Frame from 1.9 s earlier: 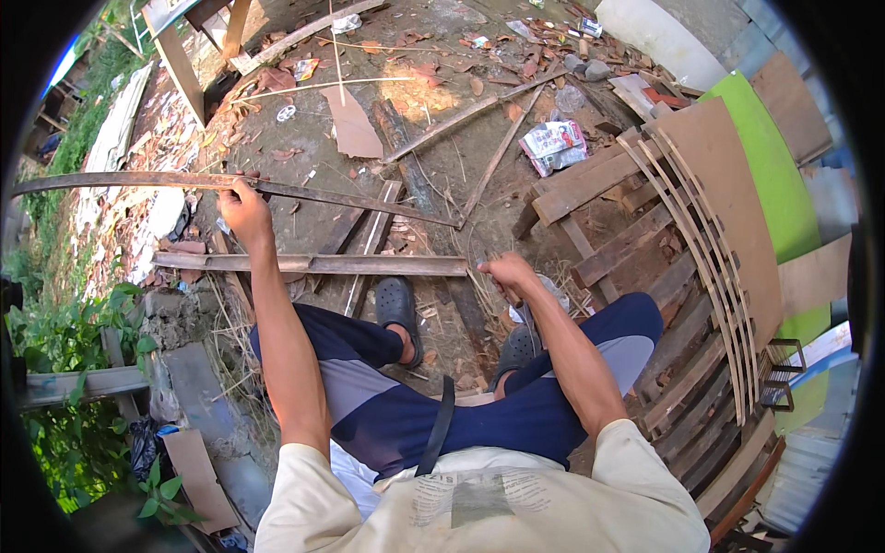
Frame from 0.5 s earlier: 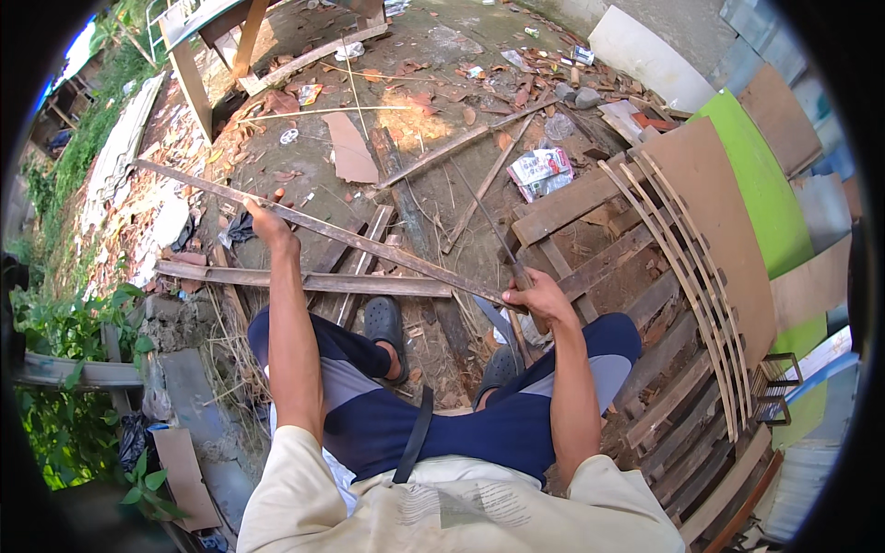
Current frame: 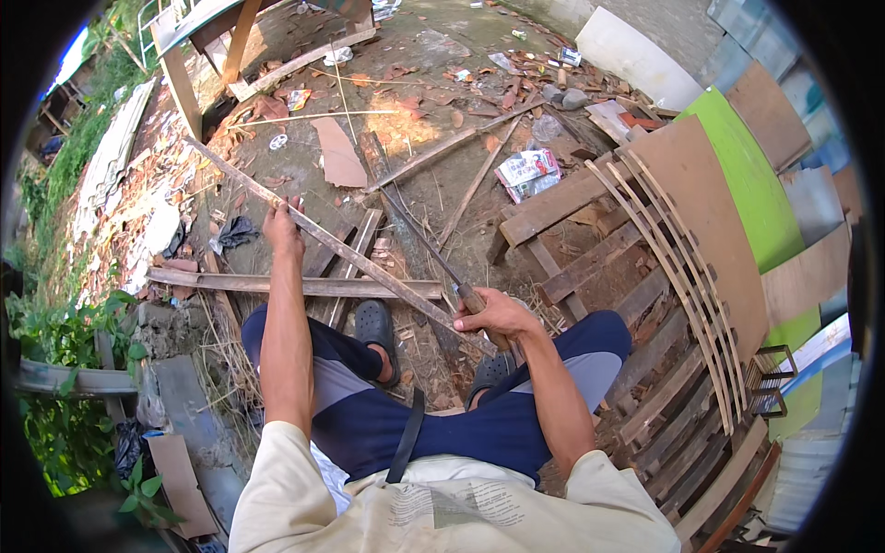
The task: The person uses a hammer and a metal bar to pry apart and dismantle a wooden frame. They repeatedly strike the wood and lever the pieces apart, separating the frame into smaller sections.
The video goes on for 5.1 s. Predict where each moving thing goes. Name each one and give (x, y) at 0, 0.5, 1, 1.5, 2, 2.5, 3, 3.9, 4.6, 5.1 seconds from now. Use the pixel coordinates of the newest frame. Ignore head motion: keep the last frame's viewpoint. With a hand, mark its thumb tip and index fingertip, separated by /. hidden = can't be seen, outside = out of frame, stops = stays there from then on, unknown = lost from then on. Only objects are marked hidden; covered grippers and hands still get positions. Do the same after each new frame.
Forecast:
long bamboo strip: (329, 241) (403, 230) (415, 240) (434, 218) (456, 218) (433, 218) (418, 215) (361, 183) (255, 230) (229, 209)
machete with wooden handle: (431, 250) (470, 204) (463, 209) (489, 200) (506, 203) (475, 209) (380, 273) (404, 233) (439, 217) (426, 226)
left hand: (283, 200)/(283, 196) (364, 221)/(361, 224) (389, 271)/(388, 257) (402, 279)/(402, 267) (460, 304)/(454, 291) (410, 293)/(416, 282) (394, 300)/(395, 283) (289, 216)/(297, 199) (62, 352)/(87, 324) (34, 260)/(55, 237)
right hand: (456, 327)/(461, 311) (449, 296)/(460, 287) (444, 293)/(455, 288) (454, 281)/(463, 278) (458, 277)/(465, 279) (465, 271)/(475, 273) (431, 319)/(445, 302) (435, 294)/(454, 294) (448, 279)/(460, 277) (442, 284)/(458, 277)

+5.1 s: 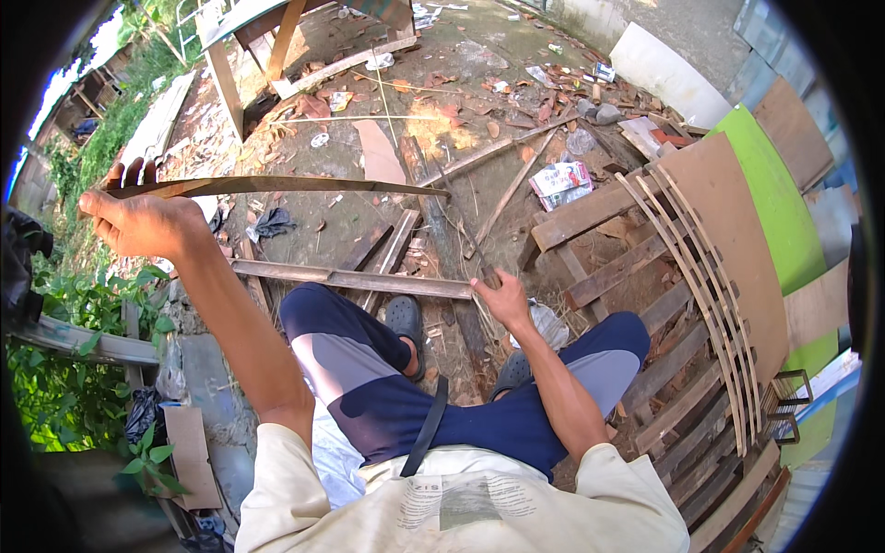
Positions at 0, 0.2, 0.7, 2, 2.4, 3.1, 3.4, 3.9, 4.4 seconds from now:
long bamboo strip: (283, 184) (285, 181) (281, 219) (283, 236) (286, 254) (298, 271) (306, 273) (306, 285) (300, 265)
machete with wooden handle: (462, 224) (463, 224) (467, 230) (412, 240) (396, 245) (380, 251) (390, 251) (380, 267) (395, 258)
left hand: (84, 203)/(108, 187) (84, 199)/(102, 188) (138, 308)/(157, 223) (257, 215)/(289, 218) (258, 236)/(290, 238) (254, 268)/(285, 267) (254, 276)/(283, 275) (257, 286)/(285, 285) (226, 293)/(264, 262)
right hand: (474, 280)/(489, 276) (475, 282)/(488, 278) (476, 285)/(490, 282) (430, 304)/(436, 303) (420, 315)/(427, 311) (416, 317)/(425, 315) (418, 313)/(427, 312) (427, 314)/(434, 314) (429, 317)/(440, 316)

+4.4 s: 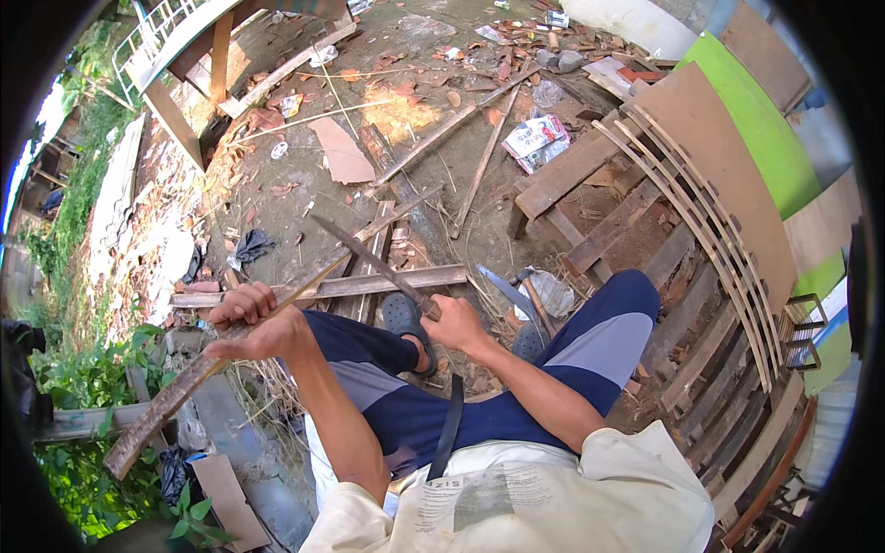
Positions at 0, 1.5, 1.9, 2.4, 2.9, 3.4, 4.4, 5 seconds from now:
long bamboo strip: (272, 307) (260, 317) (283, 336) (286, 338) (277, 335) (270, 333) (272, 334) (278, 338)
machete with wooden handle: (375, 263) (360, 278) (362, 279) (401, 259) (346, 298) (357, 284) (375, 272) (404, 260)
left hand: (207, 359)/(236, 313) (246, 297)/(287, 297) (267, 317)/(303, 317) (263, 327)/(298, 325) (250, 324)/(287, 323) (245, 319)/(280, 321) (252, 310)/(283, 316) (252, 314)/(284, 320)
right hand: (424, 316)/(436, 312) (415, 349)/(427, 339) (421, 344)/(430, 341) (430, 324)/(438, 323) (408, 346)/(419, 341) (406, 353)/(416, 348) (416, 335)/(423, 330) (432, 327)/(438, 324)

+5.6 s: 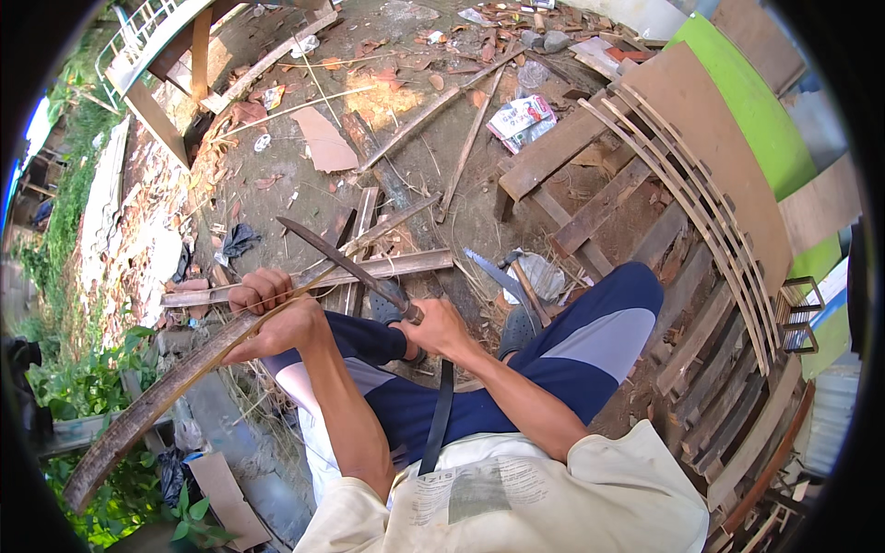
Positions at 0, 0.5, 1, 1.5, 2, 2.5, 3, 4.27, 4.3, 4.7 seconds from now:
long bamboo strip: (254, 318) (257, 323) (252, 320) (225, 264) (208, 240) (206, 230) (243, 272) (231, 311) (230, 313) (255, 332)
machete with wooden handle: (350, 267) (338, 276) (385, 250) (437, 215) (590, 171) (397, 249) (378, 231) (394, 247) (393, 246) (352, 268)
left hand: (219, 374)/(254, 307) (231, 384)/(263, 314) (224, 373)/(259, 307) (208, 293)/(254, 241) (211, 256)/(258, 212) (213, 245)/(260, 206) (227, 296)/(264, 253) (229, 330)/(243, 275) (228, 320)/(249, 279) (268, 294)/(287, 302)
right hand: (397, 327)/(409, 324) (407, 326)/(415, 325) (424, 311)/(432, 312) (440, 273)/(444, 290) (486, 299)/(493, 313) (433, 320)/(444, 313) (418, 297)/(429, 297) (431, 307)/(440, 298) (428, 307)/(437, 297) (397, 328)/(412, 322)

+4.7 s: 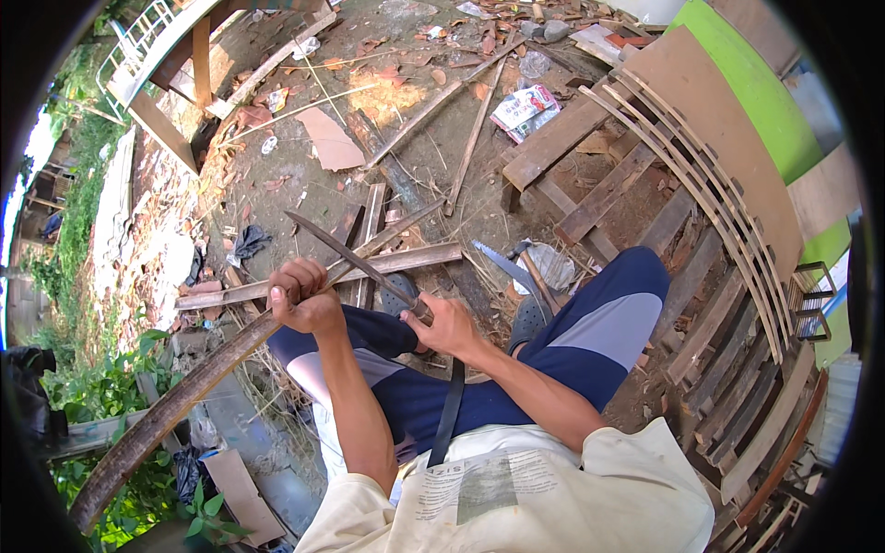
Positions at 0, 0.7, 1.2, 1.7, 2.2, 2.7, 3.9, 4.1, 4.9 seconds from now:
long bamboo strip: (263, 326) (272, 336) (263, 343) (265, 339) (259, 329) (258, 326) (238, 284) (228, 282) (176, 255)
machete with wooden handle: (358, 263) (409, 249) (346, 275) (354, 265) (335, 270) (378, 244) (356, 250) (395, 227) (378, 245)
left hand: (274, 290)/(294, 297) (283, 294)/(301, 296) (249, 318)/(286, 314) (250, 303)/(280, 317) (252, 291)/(280, 308) (255, 286)/(284, 303) (228, 249)/(254, 269) (220, 246)/(245, 265) (118, 235)/(156, 249)
right hand: (404, 321)/(419, 314) (439, 301)/(447, 300) (411, 323)/(423, 314) (408, 314)/(420, 308) (407, 316)/(418, 311) (420, 304)/(428, 301) (417, 288)/(425, 285) (425, 282)/(434, 280) (420, 295)/(426, 290)

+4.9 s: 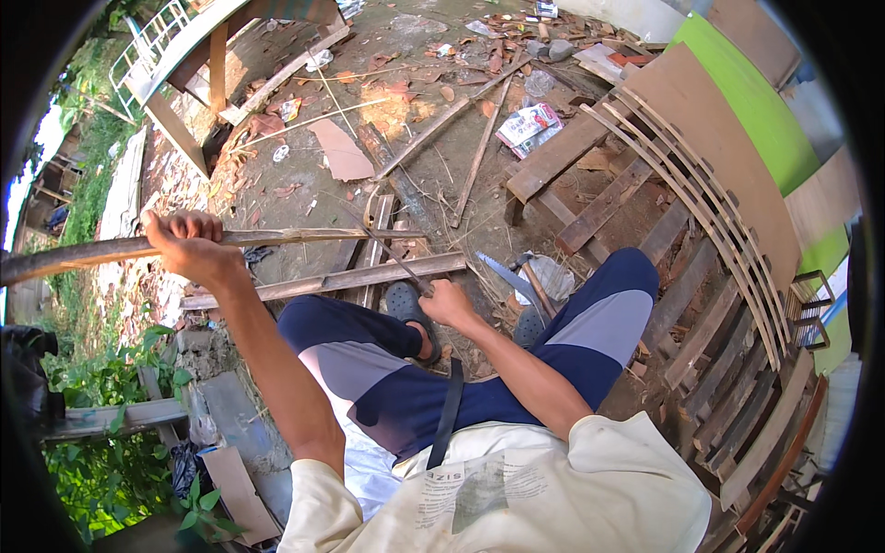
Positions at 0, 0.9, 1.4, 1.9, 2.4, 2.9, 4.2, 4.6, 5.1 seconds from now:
long bamboo strip: (201, 241) (239, 242) (251, 250) (261, 249) (267, 237) (271, 239) (274, 226) (282, 197) (295, 181)
machete with wooden handle: (387, 252) (405, 255) (407, 259) (397, 247) (394, 246) (361, 245) (435, 248) (450, 254) (454, 260)
left hand: (145, 215)/(181, 233) (213, 277)/(257, 229) (236, 274)/(281, 240) (245, 268)/(290, 244) (247, 256)/(291, 234) (236, 259)/(283, 235) (232, 245)/(277, 225) (223, 206)/(269, 197) (229, 182)/(275, 175)
right hand: (425, 300)/(431, 297) (435, 307)/(444, 305) (429, 313)/(438, 320) (423, 299)/(431, 302) (424, 300)/(430, 302) (411, 297)/(417, 296) (460, 285)/(466, 286) stops

